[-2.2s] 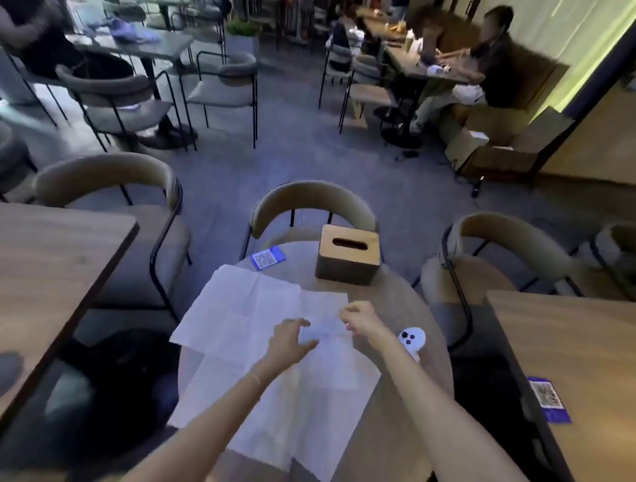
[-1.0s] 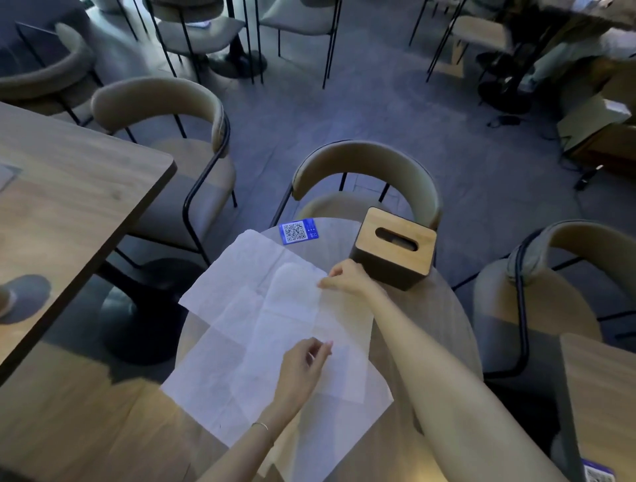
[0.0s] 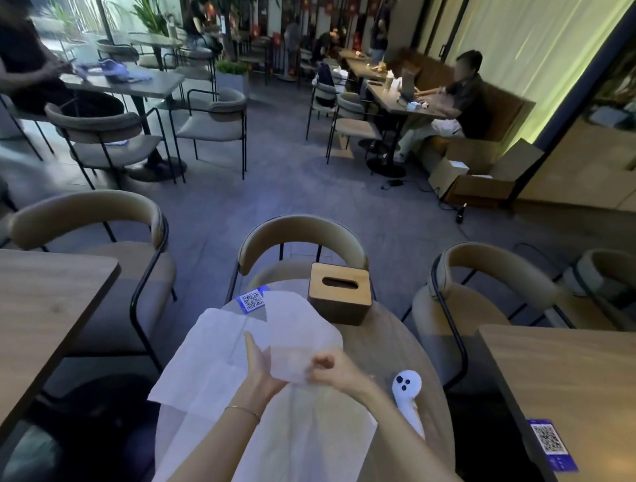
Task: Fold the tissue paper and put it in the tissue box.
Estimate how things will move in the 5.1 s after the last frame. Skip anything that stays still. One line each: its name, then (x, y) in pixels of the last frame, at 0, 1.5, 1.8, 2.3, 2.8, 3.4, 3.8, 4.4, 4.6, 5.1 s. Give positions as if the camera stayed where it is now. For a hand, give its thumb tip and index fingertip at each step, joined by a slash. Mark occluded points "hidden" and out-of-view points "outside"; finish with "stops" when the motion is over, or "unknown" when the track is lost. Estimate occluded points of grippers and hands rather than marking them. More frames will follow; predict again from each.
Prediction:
white tissue sheet: (298, 338) (306, 382) (298, 350) (296, 332) (307, 311) (305, 307) (324, 316) (347, 303) (348, 324) (336, 324)
left hand: (252, 318)/(293, 328) (291, 349)/(299, 348) (309, 315)/(320, 307) (279, 295)/(290, 286) (267, 288)/(275, 281) (260, 281)/(265, 278) (308, 300)/(300, 265) (334, 292)/(338, 297) (325, 296)/(334, 292) (324, 291)/(336, 295)
right hand: (306, 378)/(304, 379) (356, 381)/(357, 370) (341, 349)/(346, 348) (321, 328)/(326, 318) (348, 300)/(346, 285) (348, 295)/(348, 283) (349, 279)/(355, 287) (359, 308)/(355, 306) (364, 309)/(358, 303) (366, 305)/(345, 301)

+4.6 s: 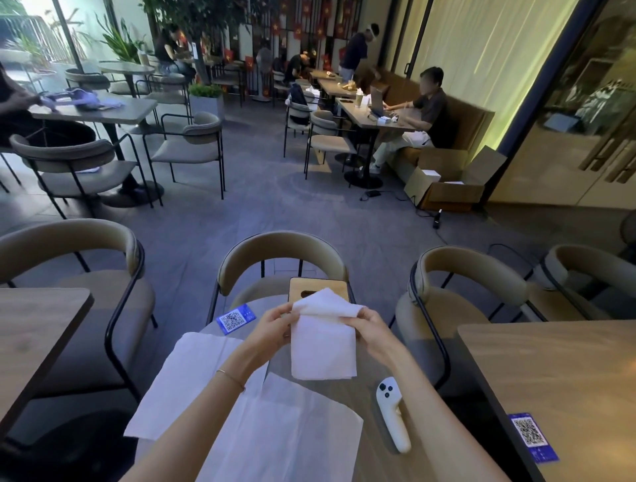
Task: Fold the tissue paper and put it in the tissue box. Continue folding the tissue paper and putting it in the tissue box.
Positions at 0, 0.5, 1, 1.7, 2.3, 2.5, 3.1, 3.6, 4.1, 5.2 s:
white tissue sheet: (324, 336) (313, 336) (311, 319) (296, 315) (327, 330) (335, 354) (337, 334) (323, 295) (320, 301) (313, 304)
white tissue sheet: (306, 433) (306, 433) (306, 433) (306, 433) (306, 433) (306, 433) (306, 433) (306, 433) (306, 433) (306, 390)
wooden slotted tissue box lid: (318, 288) (318, 288) (318, 288) (319, 272) (370, 294) (378, 328) (359, 360) stops
left hand: (300, 310)/(310, 305) (299, 305)/(311, 307) (294, 315)/(297, 320) (284, 321)/(292, 317) (305, 331)/(311, 333) (309, 351)/(317, 355) (322, 326)/(325, 332) (306, 295)/(295, 277) (304, 301)/(303, 295) (326, 401)/(286, 359)
right hand: (340, 319)/(334, 314) (341, 315)/(321, 313) (324, 309)/(325, 302) (286, 292)/(300, 293) (344, 295)/(353, 306) (356, 331)/(363, 341) (354, 327)/(349, 339) (330, 303)/(332, 300) (328, 313)/(338, 300) (303, 352)/(302, 341)

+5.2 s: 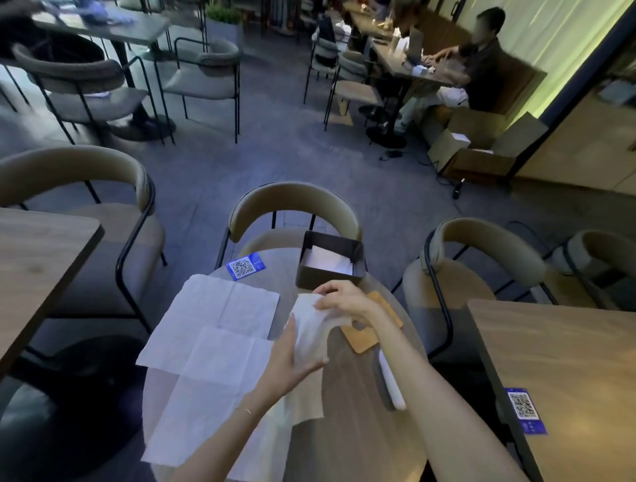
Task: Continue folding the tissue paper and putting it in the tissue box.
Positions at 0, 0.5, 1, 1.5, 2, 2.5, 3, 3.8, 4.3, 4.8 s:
white tissue sheet: (312, 343) (331, 293) (326, 280) (326, 267) (336, 252) (324, 276) (316, 268) (333, 265) stops
white tissue sheet: (212, 320) (212, 320) (212, 320) (212, 320) (212, 320) (212, 320) (212, 320) (215, 321) (269, 270) (342, 249)
left hand: (332, 357)/(295, 312) (319, 287)/(328, 287) (312, 253)/(307, 223) (319, 245)/(313, 244) (333, 240)/(319, 212) (316, 262)/(319, 250) (314, 244)/(316, 235) (240, 338)/(194, 316) (217, 273)/(224, 281) (313, 239)/(292, 218)
right hand: (313, 307)/(313, 296) (339, 220)/(353, 213) (329, 272)/(348, 240) (342, 255)/(343, 254) (347, 239)/(358, 236) (343, 263)/(340, 261) (327, 248)/(329, 240) (235, 308)/(249, 300) (281, 236)/(277, 238) (378, 225)/(375, 228)

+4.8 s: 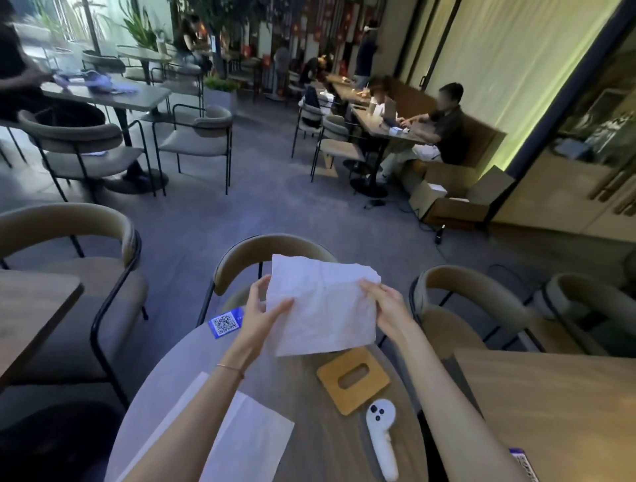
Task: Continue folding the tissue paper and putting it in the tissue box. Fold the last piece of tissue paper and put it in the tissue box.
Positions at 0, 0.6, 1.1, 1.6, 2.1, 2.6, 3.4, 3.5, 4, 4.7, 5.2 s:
white tissue sheet: (323, 306) (340, 291) (361, 313) (332, 325) (332, 306) (316, 309) stops
white tissue sheet: (224, 437) (224, 437) (224, 437) (224, 437) (224, 437) (224, 437) (224, 437) (224, 437) (205, 469) (272, 360) (300, 321)
left hand: (294, 297)/(274, 275) (296, 272)/(293, 270) (353, 314)/(342, 318) (338, 291)/(339, 298) (320, 289)/(316, 279) (296, 312)/(304, 304) (270, 323)/(254, 295) (251, 368)/(206, 334) (229, 470)/(205, 406) (266, 347)/(280, 346) (303, 322)/(301, 303)
right hand: (357, 281)/(355, 284) (379, 263)/(379, 277) (362, 262)/(373, 270) (331, 310)/(331, 301) (344, 302)/(343, 299) (331, 309)/(331, 301) (292, 292)/(291, 283) (264, 305)/(262, 300) (247, 419)/(246, 420) (295, 372)/(301, 373) (309, 320)/(318, 299)

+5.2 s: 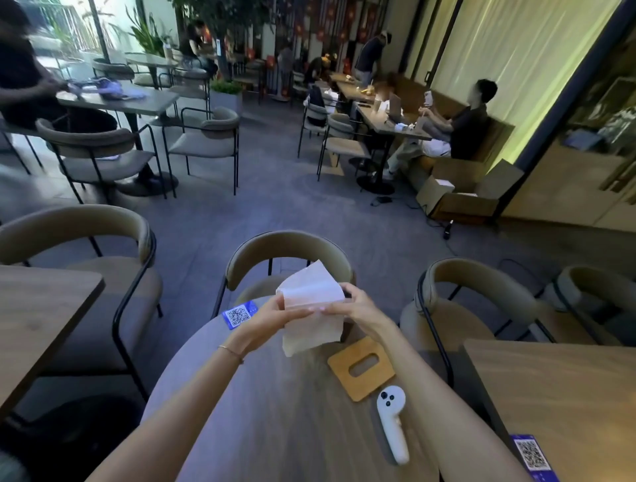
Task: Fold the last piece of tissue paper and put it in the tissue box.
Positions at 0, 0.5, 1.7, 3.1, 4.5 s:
white tissue sheet: (311, 306) (324, 343) (313, 367) (323, 342) (328, 289)
left hand: (314, 308)/(312, 292) (326, 338)/(314, 340) (313, 362)/(308, 355) (316, 292)/(326, 309) (322, 287)/(313, 271)
right hand: (319, 308)/(327, 288) (305, 302)/(306, 292) (327, 313)/(330, 326) (311, 302)/(312, 304) (342, 294)/(339, 291)

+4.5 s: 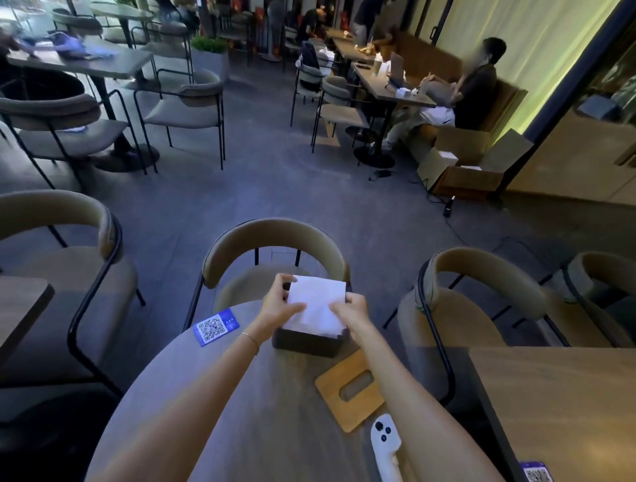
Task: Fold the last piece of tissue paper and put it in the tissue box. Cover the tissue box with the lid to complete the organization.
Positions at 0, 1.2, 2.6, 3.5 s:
white tissue sheet: (315, 305) (256, 428) (258, 451) hidden
wooden slotted tissue box lid: (355, 388) (355, 388) (359, 342) (264, 441)
dark tissue box: (310, 328) (255, 437) (260, 462) (260, 462)
left hand: (307, 302)/(297, 281) (231, 429)/(232, 392) (346, 355)/(331, 326) (236, 440)/(227, 398)
right hand: (332, 308)/(329, 303) (281, 434)/(293, 398) (377, 358)/(387, 349) (289, 432)/(299, 392)

